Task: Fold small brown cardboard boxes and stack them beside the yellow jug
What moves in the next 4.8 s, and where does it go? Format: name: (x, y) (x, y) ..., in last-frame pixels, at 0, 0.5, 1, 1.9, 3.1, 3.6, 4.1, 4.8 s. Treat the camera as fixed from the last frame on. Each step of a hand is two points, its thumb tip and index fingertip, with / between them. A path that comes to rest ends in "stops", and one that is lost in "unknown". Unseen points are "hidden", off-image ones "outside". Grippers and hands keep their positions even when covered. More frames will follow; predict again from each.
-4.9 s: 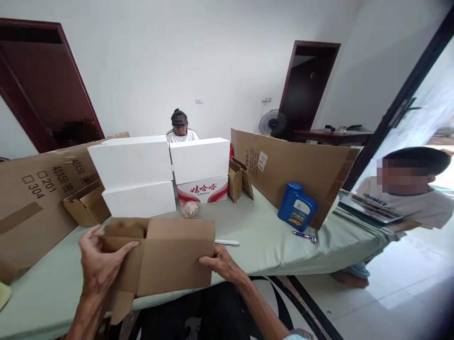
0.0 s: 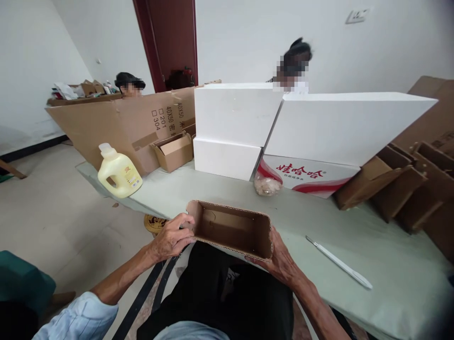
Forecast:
small brown cardboard box: (231, 230) (236, 224) (240, 234) (232, 218) (229, 223) (228, 222) (231, 225) (229, 228)
white utility knife: (340, 263) (340, 263) (340, 263) (324, 243) (240, 217) (254, 220) (304, 249) (316, 261)
left hand: (192, 236)/(192, 239) (195, 242)/(207, 210) (198, 242)/(216, 220) (205, 229)/(208, 210) (202, 239)/(213, 213) (201, 240)/(211, 213) (211, 231)/(217, 203) (213, 208)/(224, 209)
right hand: (248, 249)/(258, 216) (257, 231)/(262, 211) (276, 222)/(256, 235) (323, 244)/(324, 247) (247, 213)/(253, 220) (267, 211)/(266, 221) (300, 237)/(301, 239) (243, 223)/(242, 226)

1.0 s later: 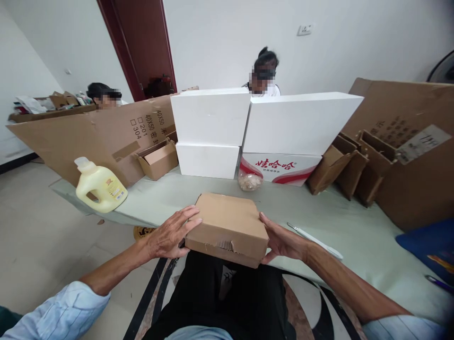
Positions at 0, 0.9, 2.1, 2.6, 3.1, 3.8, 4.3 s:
small brown cardboard box: (227, 229) (217, 214) (215, 220) stops
white utility knife: (316, 242) (300, 224) (223, 212) (236, 213) (285, 233) (292, 240) (292, 240)
left hand: (189, 243)/(202, 218) (193, 229)/(194, 210) (191, 239)/(199, 212) (190, 240)/(198, 213) (199, 229)/(202, 202) (198, 207)/(209, 207) (215, 217)/(217, 214)
right hand: (257, 212)/(242, 227) (300, 226)/(301, 229) (230, 207)/(237, 213) (247, 203)/(247, 212) (280, 223)/(282, 224) (227, 217)/(227, 220) (224, 211)/(222, 216)

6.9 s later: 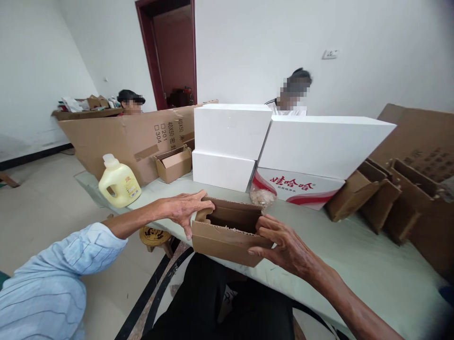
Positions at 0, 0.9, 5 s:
small brown cardboard box: (231, 231) (228, 227) (408, 212)
left hand: (189, 242)/(211, 211) (211, 211)/(186, 192) (174, 169)/(166, 161)
right hand: (248, 245)/(265, 248) (259, 244)/(256, 242) (277, 273)/(275, 268)

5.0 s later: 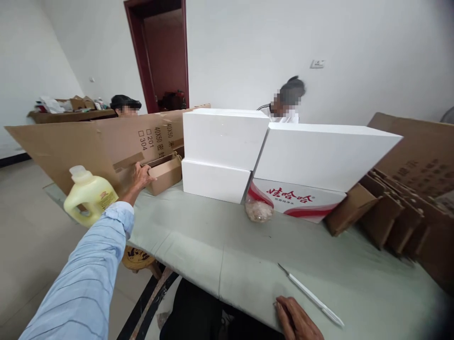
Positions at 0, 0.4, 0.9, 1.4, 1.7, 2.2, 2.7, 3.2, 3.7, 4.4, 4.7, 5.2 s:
small brown cardboard box: (164, 175) (156, 180) (179, 234) (211, 260) (224, 263) (226, 292) (227, 280) (227, 266) (228, 265) (227, 264) (227, 264) (226, 268)
strip of clear tape: hidden hidden hidden hidden hidden outside (232, 268) (231, 245) (226, 254) (228, 253) (242, 239) (261, 220)
left hand: (161, 180)/(152, 171) (148, 188)/(140, 186) (153, 249)/(142, 252) (175, 269)/(167, 270) (180, 289)/(184, 245) (187, 290)/(205, 268) (192, 253)/(205, 249) (187, 327)/(205, 235) (196, 270)/(207, 244) (203, 265)/(210, 242) (200, 282)/(215, 236) (193, 277)/(218, 248)
right hand: (280, 309)/(277, 300) (276, 304)/(272, 298) (247, 284)/(251, 259) (230, 288)/(243, 239) (248, 279)/(249, 247) (261, 262)/(243, 273) (272, 269)/(271, 235) (258, 241)/(253, 241) (241, 252)/(234, 237) (230, 243)/(230, 248) (229, 245)/(230, 251) (227, 257)/(230, 267)

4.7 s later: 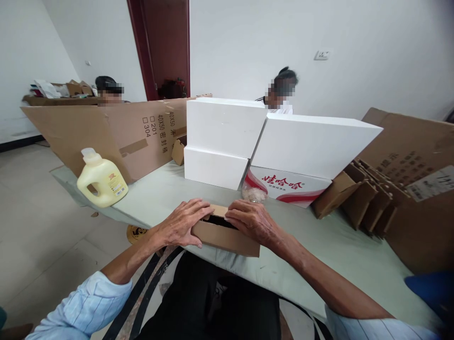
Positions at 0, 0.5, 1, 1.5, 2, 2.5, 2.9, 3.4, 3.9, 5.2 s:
small brown cardboard box: (226, 230) (225, 235) (217, 230) (212, 229) (212, 230) (211, 231) (211, 230) (214, 231) (211, 238) (217, 240)
strip of clear tape: (239, 212) (256, 198) (271, 186) (268, 190) (256, 198) (256, 198) (257, 197) hidden hidden hidden
left hand: (202, 246)/(216, 210) (196, 244)/(218, 220) (187, 240)/(212, 213) (184, 238)/(205, 212) (185, 241)/(204, 213) (183, 241)/(203, 213) (182, 242)/(204, 213) (187, 248)/(202, 209) (183, 250)/(194, 220) (176, 253)/(180, 225)
right hand: (228, 214)/(229, 221) (226, 224)/(228, 233) (274, 181)/(272, 186) (269, 185)/(267, 189) (257, 197)/(257, 201) (255, 200)/(259, 197) (257, 196)/(257, 197) (260, 196)/(259, 194) (235, 240)/(237, 226) (250, 255)/(255, 242)

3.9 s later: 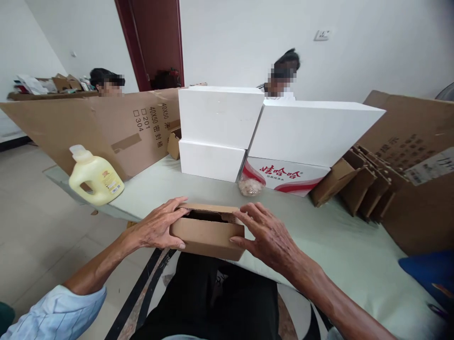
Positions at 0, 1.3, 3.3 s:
small brown cardboard box: (208, 231) (213, 233) outside
left hand: (181, 244)/(190, 214) (174, 248)/(176, 220) (228, 224)/(228, 211)
right hand: (232, 232)/(233, 218) (247, 246)/(252, 233) outside

